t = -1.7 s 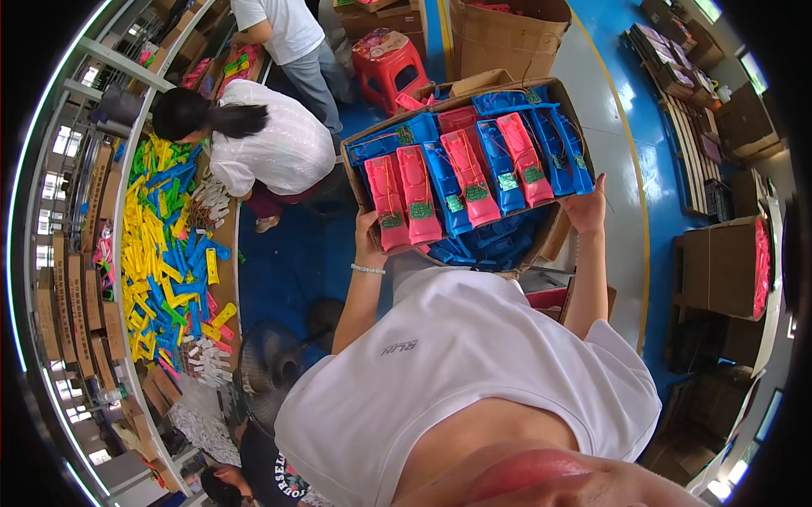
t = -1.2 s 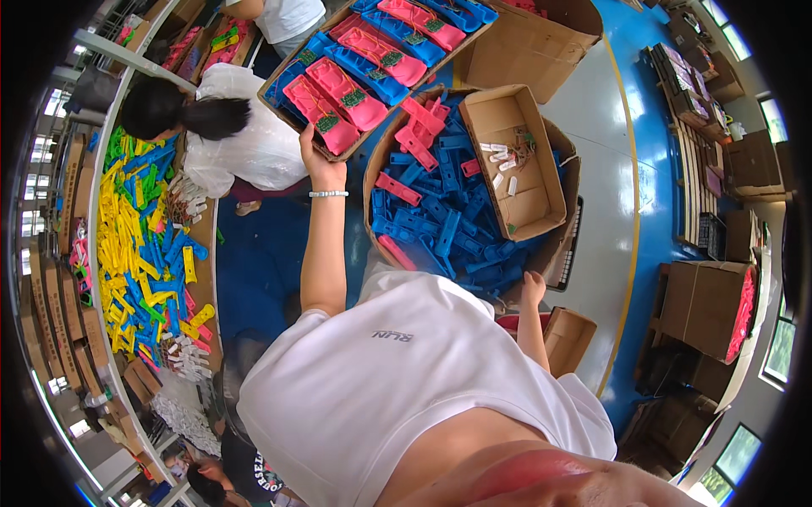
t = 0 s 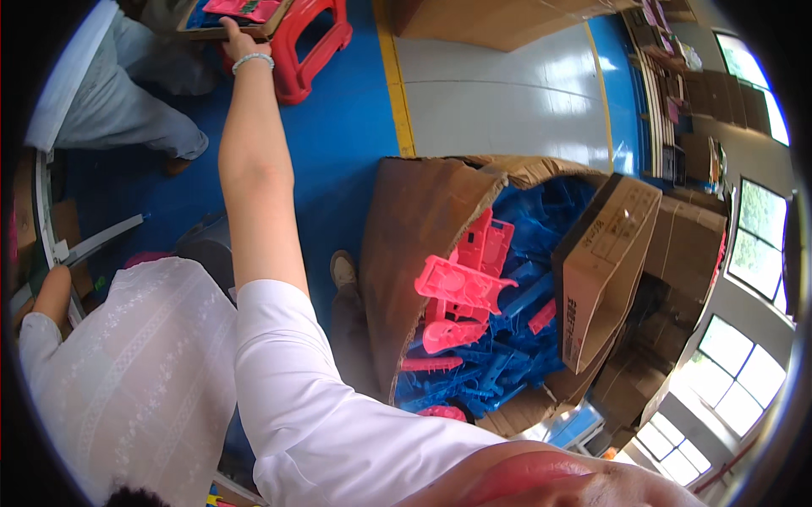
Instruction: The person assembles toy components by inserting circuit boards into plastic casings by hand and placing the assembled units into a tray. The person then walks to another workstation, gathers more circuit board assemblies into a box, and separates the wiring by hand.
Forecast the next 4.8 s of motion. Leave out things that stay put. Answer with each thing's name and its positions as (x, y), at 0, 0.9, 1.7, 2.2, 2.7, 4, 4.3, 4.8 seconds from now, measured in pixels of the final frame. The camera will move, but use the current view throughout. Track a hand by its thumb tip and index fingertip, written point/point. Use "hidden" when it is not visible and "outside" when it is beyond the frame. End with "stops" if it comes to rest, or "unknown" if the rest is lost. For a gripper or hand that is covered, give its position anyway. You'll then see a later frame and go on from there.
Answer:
cardboard tray full of pink and blue assembled casings: (235, 13) outside stops
shallow brown cardboard tray: (613, 413) (613, 413) (581, 389) (575, 424) stops
blue plastic casing: hidden hidden hidden hidden hidden (552, 428) (556, 407) (548, 388)
green circuit board with wires and white module: hidden hidden hidden hidden hidden (572, 413) (574, 390) (556, 382)
left hand: (224, 19)/(228, 24) (424, 453)/(413, 448) (479, 427)/(477, 419) (485, 423)/(485, 418) (483, 426)/(482, 421) (555, 441)/(572, 423) (558, 419)/(573, 401) (549, 400)/(558, 378)
right hand: (562, 389)/(567, 385) (562, 389)/(564, 384) (560, 386)/(562, 384) (579, 393)/(586, 387) (565, 307)/(563, 301) (577, 415)/(575, 410) (580, 390)/(584, 386) (564, 382)/(564, 376)

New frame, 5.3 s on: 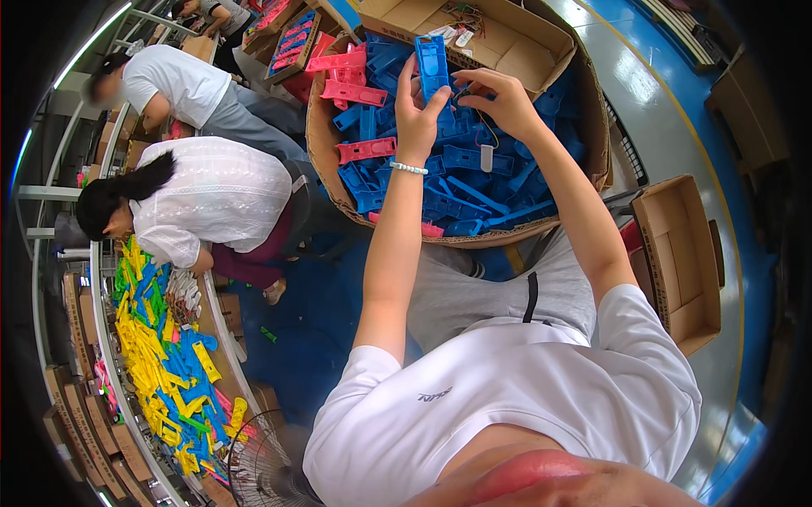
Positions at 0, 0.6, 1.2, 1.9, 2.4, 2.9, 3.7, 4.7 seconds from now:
blue plastic casing: (434, 76) (420, 74) (427, 74) (437, 74) (442, 69) (447, 72) (421, 104) (510, 206)
green circuit board with wires and white module: (457, 91) (451, 93) (459, 92) (443, 101) (447, 93) (452, 94) (436, 128) (512, 235)
left hand: (450, 88)/(415, 55) (444, 85)/(411, 59) (452, 87)/(418, 57) (422, 81)/(422, 64) (434, 85)/(429, 62) (436, 85)/(436, 67) (426, 118)/(405, 74) (484, 206)/(513, 175)
right hand: (463, 99)/(457, 77) (498, 59)/(485, 53) (473, 88)/(466, 80) (457, 92)/(453, 88) (462, 85)/(459, 76) (461, 86)/(459, 79) (509, 75)/(505, 62) (528, 138)/(513, 110)

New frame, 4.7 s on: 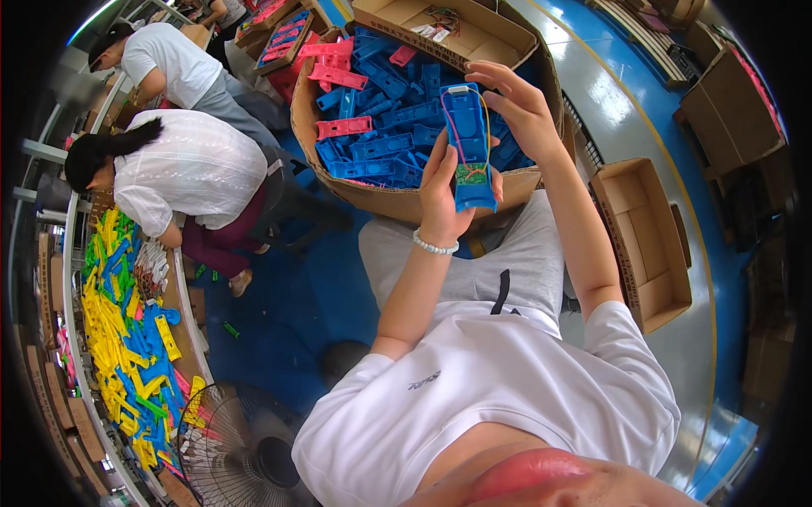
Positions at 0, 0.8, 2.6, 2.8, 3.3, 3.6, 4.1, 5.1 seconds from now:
blue plastic casing: (469, 147) (504, 142) hidden hidden hidden hidden hidden (645, 201)
green circuit board with wires and white module: (472, 174) (504, 171) hidden hidden hidden hidden hidden hidden
pink plastic casing: (344, 127) (344, 127) (324, 240) (348, 283) (355, 184) (355, 59) (404, 6) (416, 27)
green circuit board with wires and white module: hidden hidden hidden hidden outside outside (416, 34) (421, 50)
left hand: (446, 143)/(472, 121) (479, 164)/(462, 136) (307, 227)/(310, 208) (337, 270)/(339, 260) (330, 171)/(350, 155) (330, 47)/(353, 35) (382, 15)/outside (392, 37)/(392, 14)
right hand: (485, 92)/(473, 71) (506, 149)/(492, 136) (457, 7)/(457, 7) (428, 14)/(432, 11) outside outside (436, 24)/(430, 17) (434, 36)/(429, 28)

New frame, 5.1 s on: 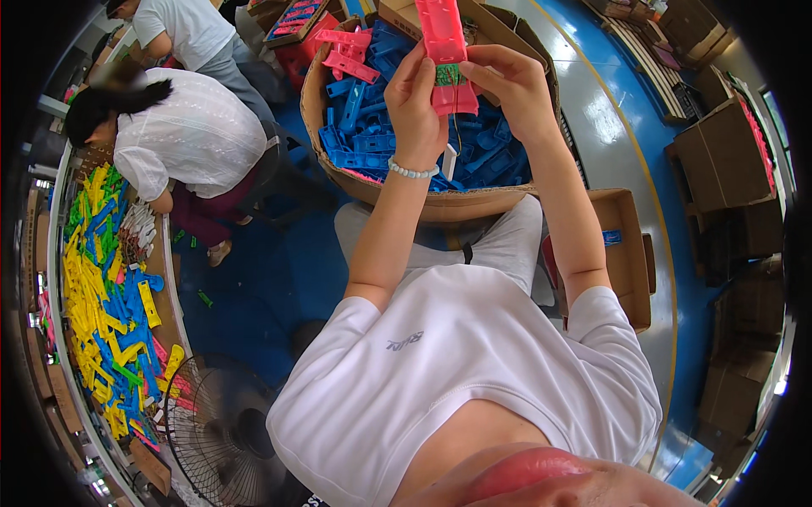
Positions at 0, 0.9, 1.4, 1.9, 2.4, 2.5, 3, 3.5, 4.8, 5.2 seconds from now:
pink plastic casing: (447, 51) (482, 59) (469, 50) (427, 56) (468, 110) (466, 115) (464, 135) (462, 125) (565, 196) (615, 282)
green circuit board with wires and white module: (448, 75) (474, 88) (467, 67) (438, 80) (466, 138) (464, 145) (462, 164) (458, 157) (540, 209) (612, 281)
left hand: (426, 58)/(429, 35) (462, 77)/(456, 42) (455, 59)/(441, 20) (432, 73)/(416, 33) (456, 105)/(462, 83) (461, 112)/(464, 89) (458, 128)/(470, 108) (435, 115)/(468, 105) (531, 187)/(532, 156) (587, 246)/(620, 240)
right hand: (463, 66)/(459, 55) (478, 79)/(479, 57) (491, 76)/(476, 72) (490, 83)/(491, 67) (500, 86)/(492, 65) (498, 86)/(493, 68) (482, 85)/(479, 71) (472, 79)/(469, 59) (567, 190)/(579, 175) (626, 281)/(630, 288)

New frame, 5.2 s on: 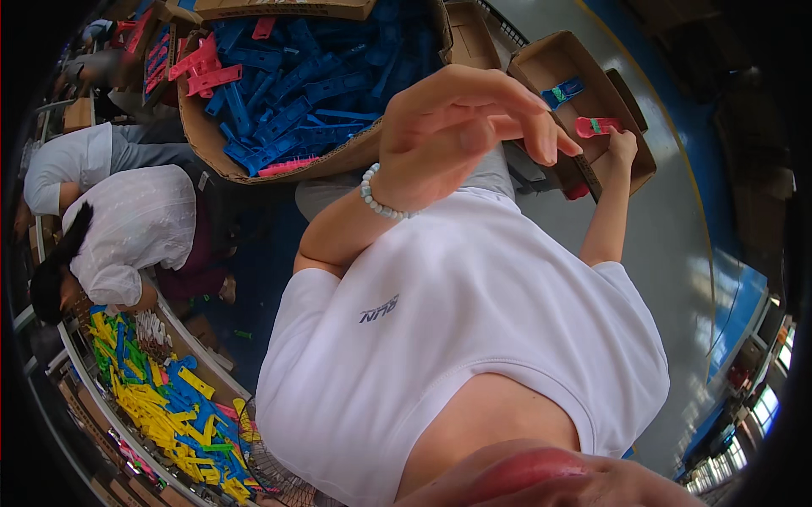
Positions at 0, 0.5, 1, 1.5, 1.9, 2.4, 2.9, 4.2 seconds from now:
pink plastic casing: (599, 127) (591, 127) (594, 130) (593, 128) (591, 126) (541, 124) (396, 137) hidden
left hand: (487, 143)/(535, 111) (262, 194)/(269, 161) (236, 320)/(214, 309) (252, 359)/(235, 357) (247, 352)/(229, 345) (229, 351)/(206, 333) (251, 282)/(248, 257) (256, 260)/(250, 246)
right hand: (610, 121)/(618, 126) (601, 110)/(613, 108) (596, 105)/(606, 102) (586, 98)/(595, 91) (572, 81)/(581, 74) (437, 130)/(420, 116) (346, 259)/(326, 253) (349, 226)/(341, 223)

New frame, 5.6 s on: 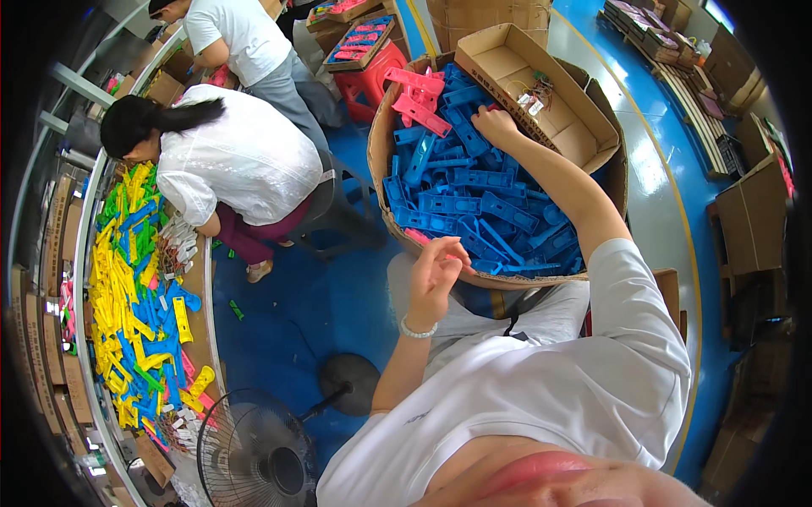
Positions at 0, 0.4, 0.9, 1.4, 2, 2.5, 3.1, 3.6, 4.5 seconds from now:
pink plastic casing: (490, 110) (472, 164) (471, 188) (466, 182) (517, 129) (510, 149) (530, 140) (539, 145) (563, 161)
green circuit board with wires and white module: hidden hidden hidden (538, 57) (547, 139) (547, 161) (534, 172) (541, 177) (562, 189)
left hand: (451, 260)/(457, 237) (489, 190)/(456, 149) (473, 168)/(475, 166) (466, 164)/(467, 163) (552, 148)/(529, 122) (538, 149)/(518, 131) (516, 142)/(516, 113) (532, 166)/(517, 117) (553, 172)/(549, 129)
right hand: (483, 125)/(476, 118) (470, 144)/(481, 129) (535, 92)/(539, 94) (545, 57)/(543, 53) (561, 140)/(551, 123) (564, 184)/(568, 169) (550, 162)/(550, 152) (558, 168)/(558, 150) (575, 184)/(577, 153)

